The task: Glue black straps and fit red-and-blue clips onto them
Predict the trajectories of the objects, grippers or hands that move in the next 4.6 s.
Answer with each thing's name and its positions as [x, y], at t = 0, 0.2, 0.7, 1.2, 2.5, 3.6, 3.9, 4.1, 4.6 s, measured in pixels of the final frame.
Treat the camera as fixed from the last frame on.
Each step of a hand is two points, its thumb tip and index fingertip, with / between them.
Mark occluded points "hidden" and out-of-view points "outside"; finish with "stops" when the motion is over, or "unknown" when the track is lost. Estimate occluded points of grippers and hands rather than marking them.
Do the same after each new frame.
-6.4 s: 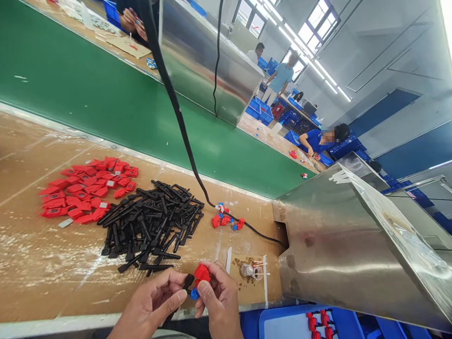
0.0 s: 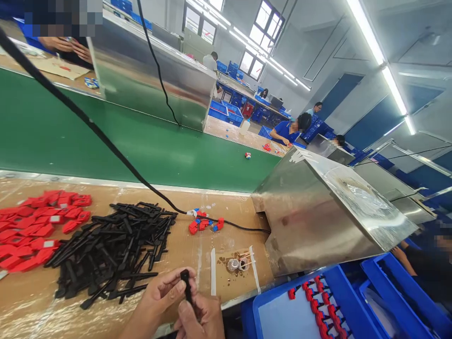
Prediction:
black plastic strap: [188, 288] [184, 288] [190, 289] [188, 290] [218, 295] [216, 301] [214, 300] [214, 298] [210, 301]
thin wooden glue stick: hidden hidden [247, 267] [249, 266] [254, 273] [233, 281] [230, 282] [228, 281] [223, 281]
left hand: [183, 279]/[190, 275] [185, 276]/[192, 275] [192, 280]/[197, 277] [189, 280]/[195, 274] [223, 286]/[224, 282] [221, 291]/[224, 291] [219, 291]/[221, 289] [219, 292]/[220, 289] [213, 291]/[216, 289]
right hand: [180, 305]/[175, 324] [231, 284]/[232, 285] [247, 260]/[243, 264] [248, 263]/[241, 263] [262, 269]/[259, 268] [243, 278]/[235, 285] [239, 282]/[232, 282] [235, 281]/[229, 284] [230, 282]/[223, 285]

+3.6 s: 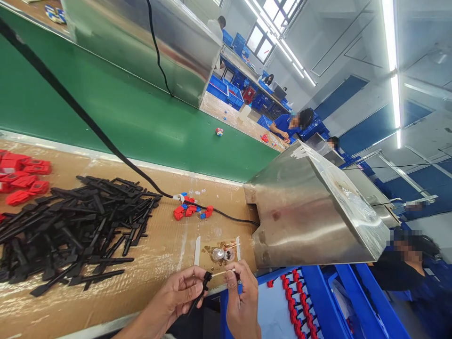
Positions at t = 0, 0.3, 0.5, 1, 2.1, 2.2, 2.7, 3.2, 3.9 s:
black plastic strap: [200, 293] [198, 292] [198, 289] [193, 292] [187, 297] [188, 297] [187, 302] [186, 297] [183, 298]
thin wooden glue stick: [220, 273] [217, 274] [215, 273] [210, 274] [210, 273] [212, 273] [212, 278] [196, 283] [239, 257]
left hand: [207, 285]/[209, 283] [205, 285]/[206, 279] [204, 284]/[205, 279] [198, 283]/[200, 278] [196, 287]/[198, 283] [196, 290]/[198, 281] [196, 292]/[198, 282] [194, 288]/[197, 282] [192, 289]/[193, 281]
right hand: [231, 271]/[222, 278] [226, 275]/[219, 274] [222, 274]/[216, 276] [218, 275]/[209, 278] [217, 270]/[211, 278] [220, 269]/[213, 278] [218, 277]/[212, 284] [205, 292]/[192, 299] [243, 256]/[236, 257]

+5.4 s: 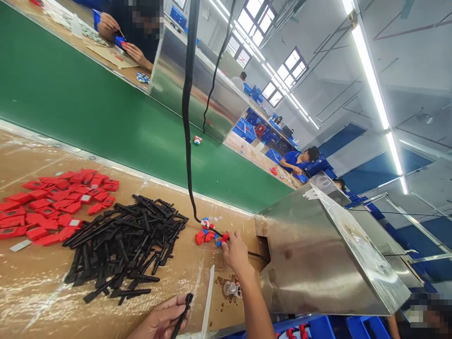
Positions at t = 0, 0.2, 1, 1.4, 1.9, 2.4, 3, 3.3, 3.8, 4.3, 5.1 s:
black plastic strap: hidden [182, 318] [181, 318] [182, 316] [177, 308] [176, 309] [176, 310] [176, 309] [180, 316] [185, 317] [181, 312]
red-and-blue clip: [223, 239] [224, 246] [214, 257] [213, 257] [210, 270] [213, 276] [216, 277] [228, 281] [215, 290] [207, 294] [197, 299]
right hand: [227, 244]/[225, 235] [226, 248]/[222, 244] [214, 262]/[214, 258] [210, 266]/[210, 259] [212, 263]/[203, 273] [216, 265]/[206, 277] [217, 308]/[216, 265] [224, 292]/[220, 273] [212, 295]/[203, 291] [206, 295]/[192, 295] [194, 308]/[188, 292]

